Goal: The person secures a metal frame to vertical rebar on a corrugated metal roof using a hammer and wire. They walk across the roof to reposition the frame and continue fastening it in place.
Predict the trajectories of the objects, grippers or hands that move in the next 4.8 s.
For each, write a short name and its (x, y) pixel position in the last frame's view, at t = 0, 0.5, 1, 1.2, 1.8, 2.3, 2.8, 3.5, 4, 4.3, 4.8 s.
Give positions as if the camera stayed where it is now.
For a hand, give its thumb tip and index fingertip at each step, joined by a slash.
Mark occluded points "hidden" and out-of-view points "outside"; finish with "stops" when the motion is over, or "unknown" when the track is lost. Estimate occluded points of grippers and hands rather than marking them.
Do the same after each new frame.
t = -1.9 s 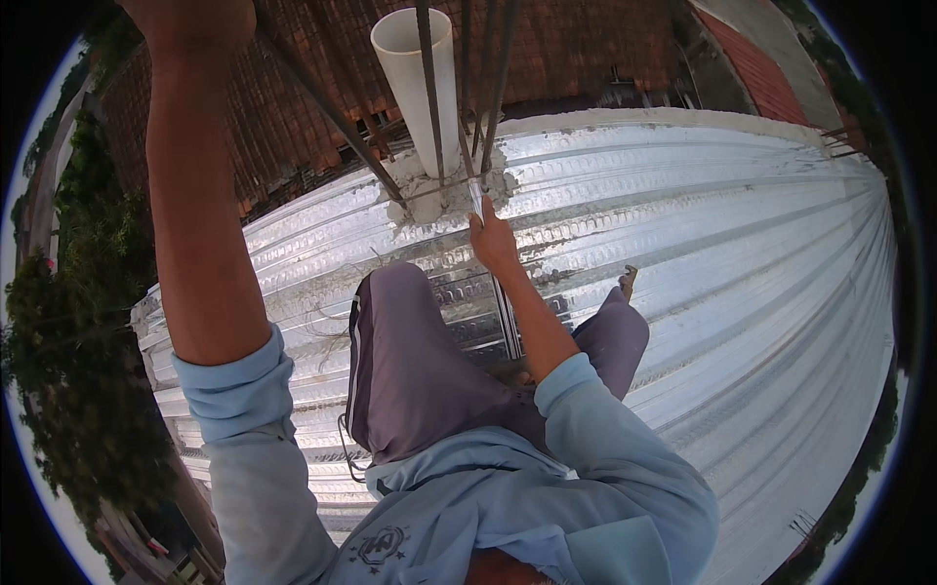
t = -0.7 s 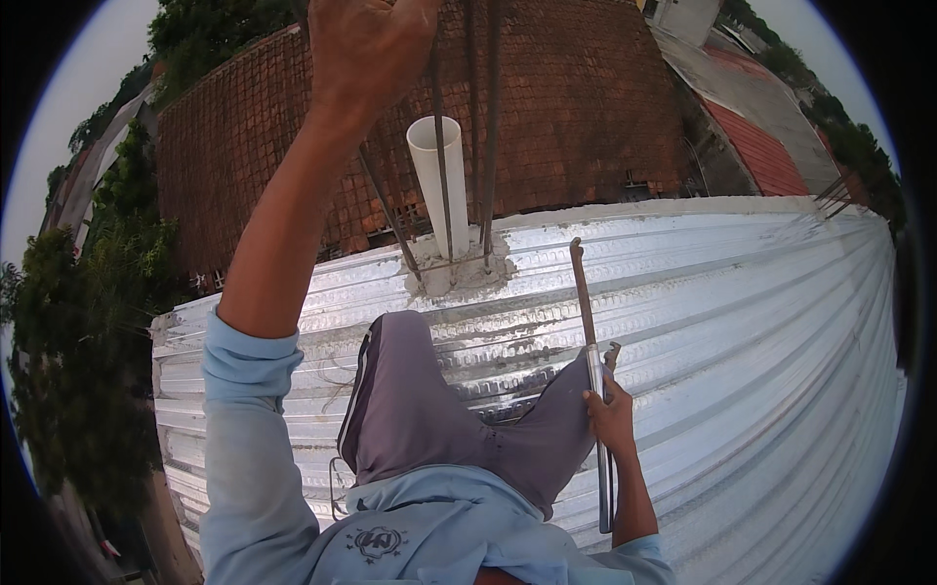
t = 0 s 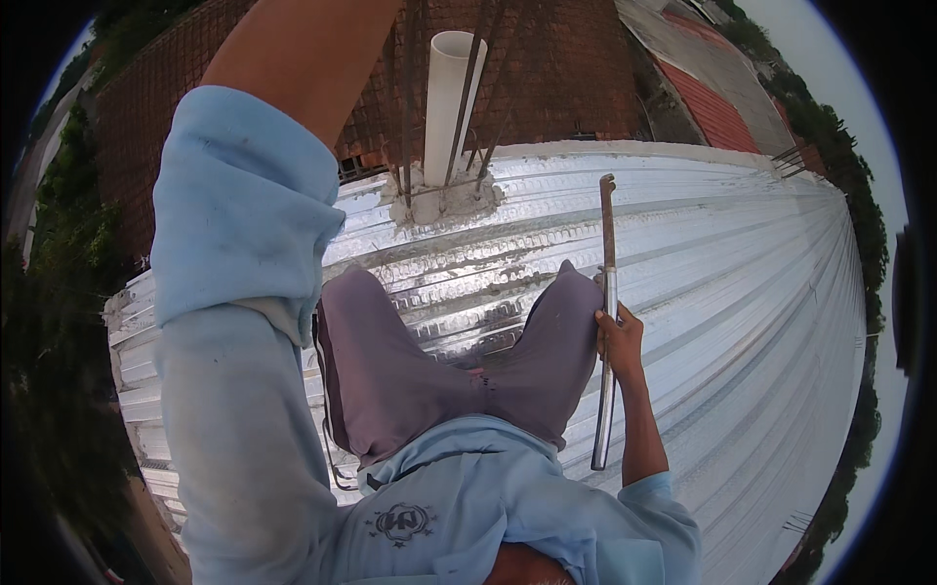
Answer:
rebar bending key with chrome handle: (611, 297) (624, 318) (627, 310) (620, 272) (618, 265) (610, 272) (643, 265) stops
rectangular rebar stirrup frame: (334, 465) (334, 465) (334, 465) (334, 465) (350, 444) (233, 453) (293, 243) (512, 226) (490, 240) (510, 231) (527, 258)
right hand: (597, 313)/(597, 312) (610, 334)/(609, 331) (618, 335)/(622, 326) (607, 347)/(612, 339) (609, 352)/(617, 348) (606, 329)/(615, 323) (521, 164)/(481, 171) (541, 190)/(512, 200) (538, 205)/(524, 186) (557, 186)/(544, 175) (536, 228)/(544, 246)

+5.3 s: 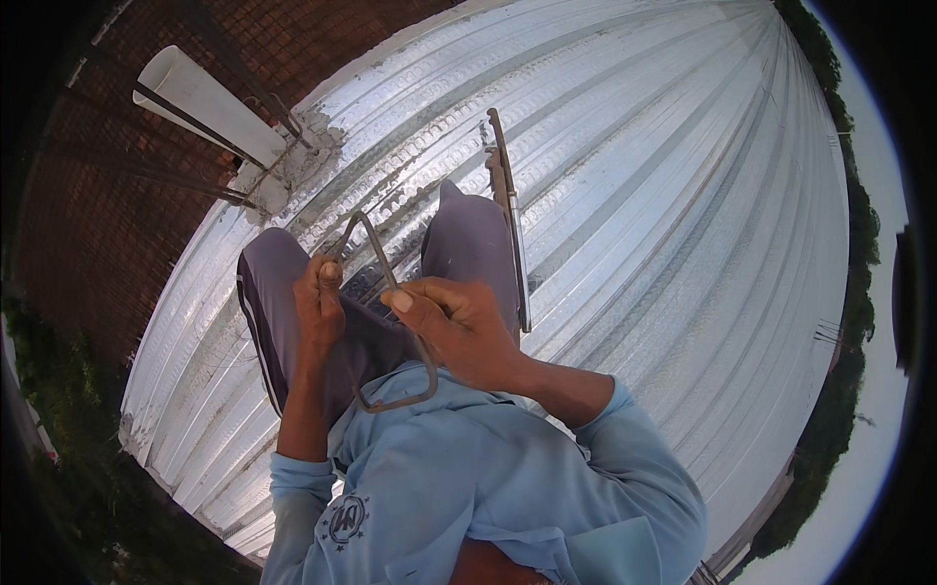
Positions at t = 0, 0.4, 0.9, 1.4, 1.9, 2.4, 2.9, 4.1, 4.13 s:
rebar bending key with chrome handle: (514, 216) (514, 216) (524, 214) (469, 244) (448, 238) (474, 216) (544, 232) (643, 216) (643, 216)
rectangular rebar stirrup frame: (381, 312) (428, 330) (435, 269) (442, 198) (345, 230) (304, 256) (354, 201) (418, 200) (418, 200)
left hand: (327, 263)/(335, 276) (374, 294)/(382, 312) (355, 260)/(370, 282) (361, 195)/(375, 232) (352, 210)/(375, 245) (339, 229)/(356, 260) (328, 215)/(344, 242) (275, 454)/(296, 446) (253, 458)/(276, 447)
right hand: (391, 300)/(382, 308) (518, 200)/(530, 197) (527, 215)/(533, 228) (518, 273)/(535, 299) (484, 271)/(512, 274) (485, 250)/(513, 254) (535, 245)/(548, 246) (648, 326)/(644, 307) (669, 346)/(663, 327)

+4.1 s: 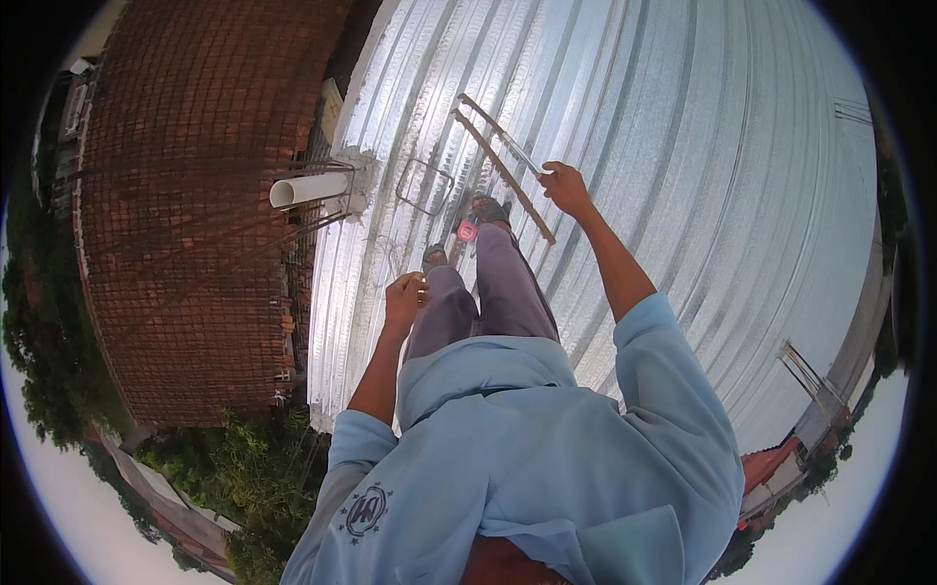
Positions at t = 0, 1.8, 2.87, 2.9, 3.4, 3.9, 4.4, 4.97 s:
thin wooden plank: hidden (824, 400) (824, 400) (824, 400) (824, 400) (824, 400) (838, 405) (853, 396)
left hand: (416, 276)/(422, 275) (732, 341)/(731, 341) (751, 370)/(747, 367) (755, 371)/(750, 367) (811, 399)/(809, 396) (823, 413)/(828, 402) (856, 415)/(856, 412) (870, 411)/(870, 408)
right hand: (536, 179)/(541, 170) (664, 429)/(659, 427) (735, 445)/(731, 442) (739, 442)/(735, 440) (756, 440)/(752, 438) (753, 448)/(752, 449) (775, 447)/(773, 447) (788, 431)/(787, 431)

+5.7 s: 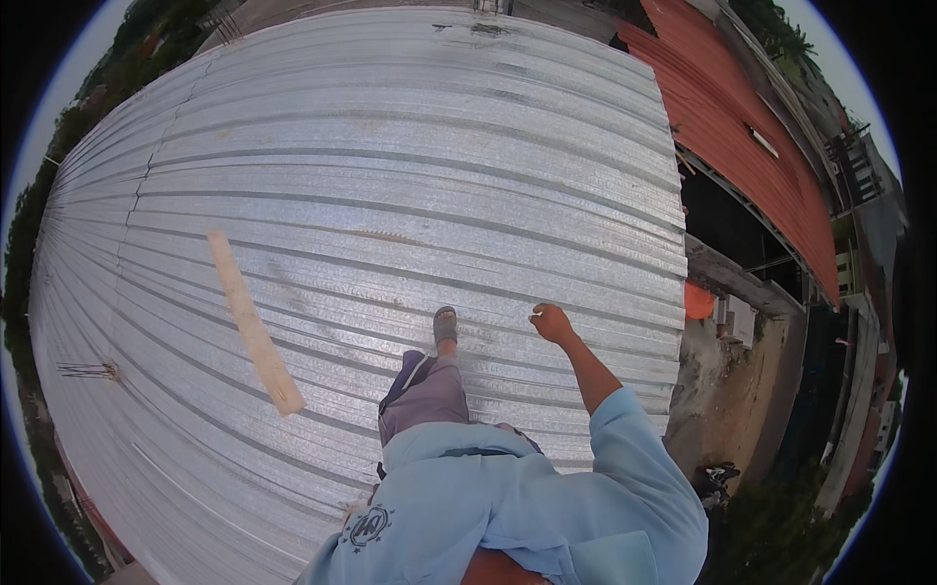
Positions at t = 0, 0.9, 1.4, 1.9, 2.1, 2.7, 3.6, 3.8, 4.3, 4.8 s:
large rusty rebar bender with dark handle: (457, 44) (457, 44) (457, 44) (457, 44) (457, 44) (485, 55) (477, 22) (465, 13) (398, 14) (418, 97)
left hand: (372, 474)/(378, 480) (410, 155)/(412, 161) (428, 77)/(428, 82) outside (456, 47)/(456, 57) (487, 63)/(489, 70) (557, 50)/(563, 56) (564, 60)/(570, 64) (501, 62)/(501, 70) (553, 87)/(551, 86)
right hand: (537, 318)/(540, 312) (574, 171)/(576, 169) (533, 44)/(535, 50) (538, 26)/(540, 30) (520, 28)/(522, 32) (509, 57)/(506, 57) (492, 28)/(498, 27) (475, 24)/(477, 24) (404, 5)/(408, 6) (436, 60)/(430, 61)

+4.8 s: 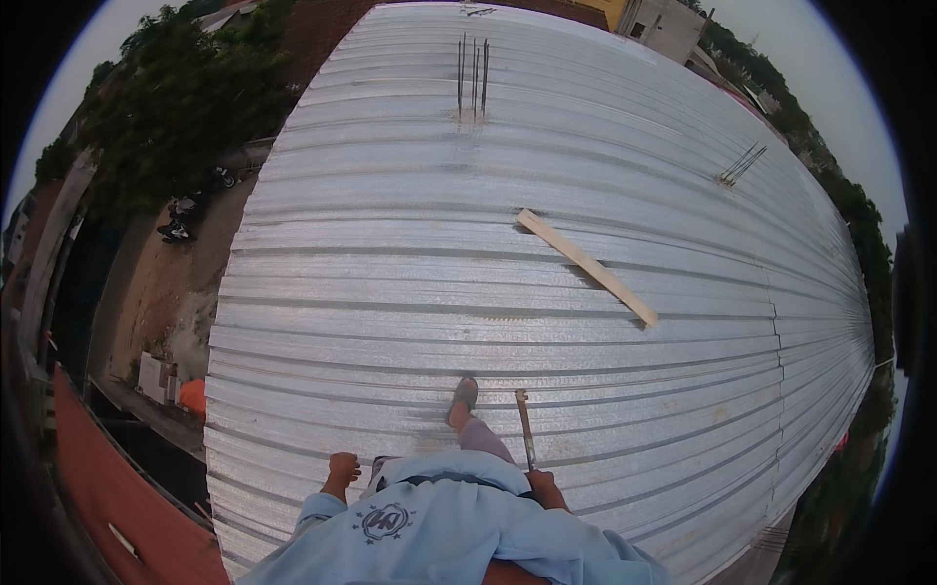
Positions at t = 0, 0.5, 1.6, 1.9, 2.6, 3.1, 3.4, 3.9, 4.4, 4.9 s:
large rusty rebar bender with dark handle: (529, 446) (560, 338) (488, 157) (471, 96) (462, 59) (456, 42) (461, 33) (464, 21) (474, 5) (476, 1)
left hand: (357, 453)/(359, 456) (348, 371)/(351, 376) (355, 137)/(358, 141) (352, 127)/(354, 132) (388, 32)/(387, 36) (381, 34)/(381, 37) (398, 14)/(398, 17) outside/(413, 1) (422, 1)/(421, 2) outside
right hand: (521, 481)/(528, 479) (566, 344)/(572, 343) (487, 147)/(490, 152) (470, 89)/(474, 92) (451, 76)/(454, 80) (455, 35)/(457, 38) (456, 26)/(459, 28) (463, 14)/(464, 15) outside/(474, 1) outside

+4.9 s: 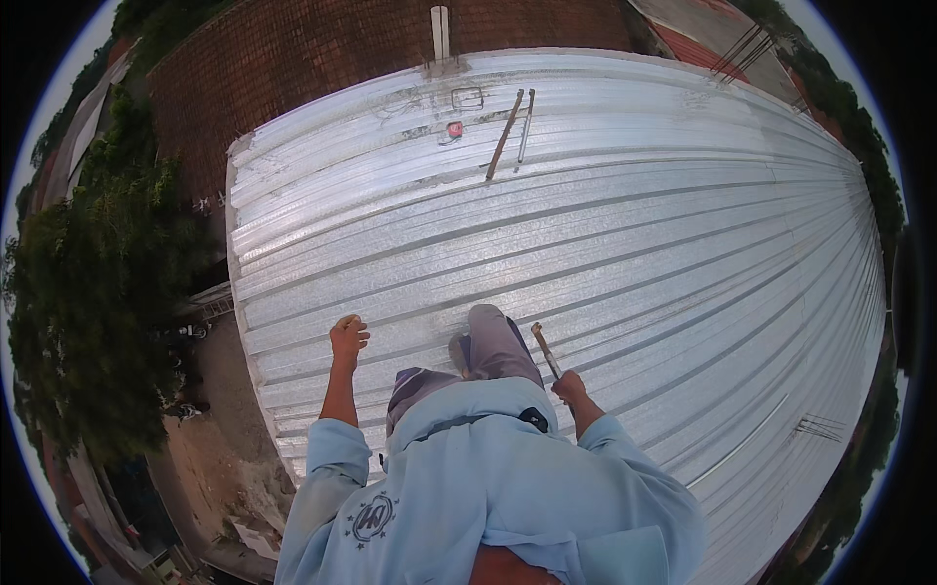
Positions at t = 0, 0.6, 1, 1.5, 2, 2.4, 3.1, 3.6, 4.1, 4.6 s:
rectangular rebar stirrup frame: (467, 99) (467, 99) (467, 99) (467, 99) (467, 99) (466, 99) (456, 77) (449, 65) (453, 67) (459, 62)
large rusty rebar bender with dark handle: (556, 370) (518, 214) (482, 118) (485, 106) (502, 82) (517, 79) (507, 72) (481, 80) stops
left hand: (357, 323)/(358, 320) (342, 230)/(345, 232) (332, 142)/(333, 148) (352, 79)/(352, 82) (438, 92)/(435, 97) (451, 108)/(447, 113) (431, 72)/(434, 74) (430, 60)/(432, 62) (437, 65)/(440, 66) (445, 72)/(447, 70)
right hand: (556, 387)/(559, 390) (522, 226)/(526, 229) (476, 130)/(488, 134) (475, 111)/(480, 118) (491, 88)/(495, 91) (492, 93)/(497, 97) (490, 90)/(496, 95) (479, 98)/(487, 100) stops

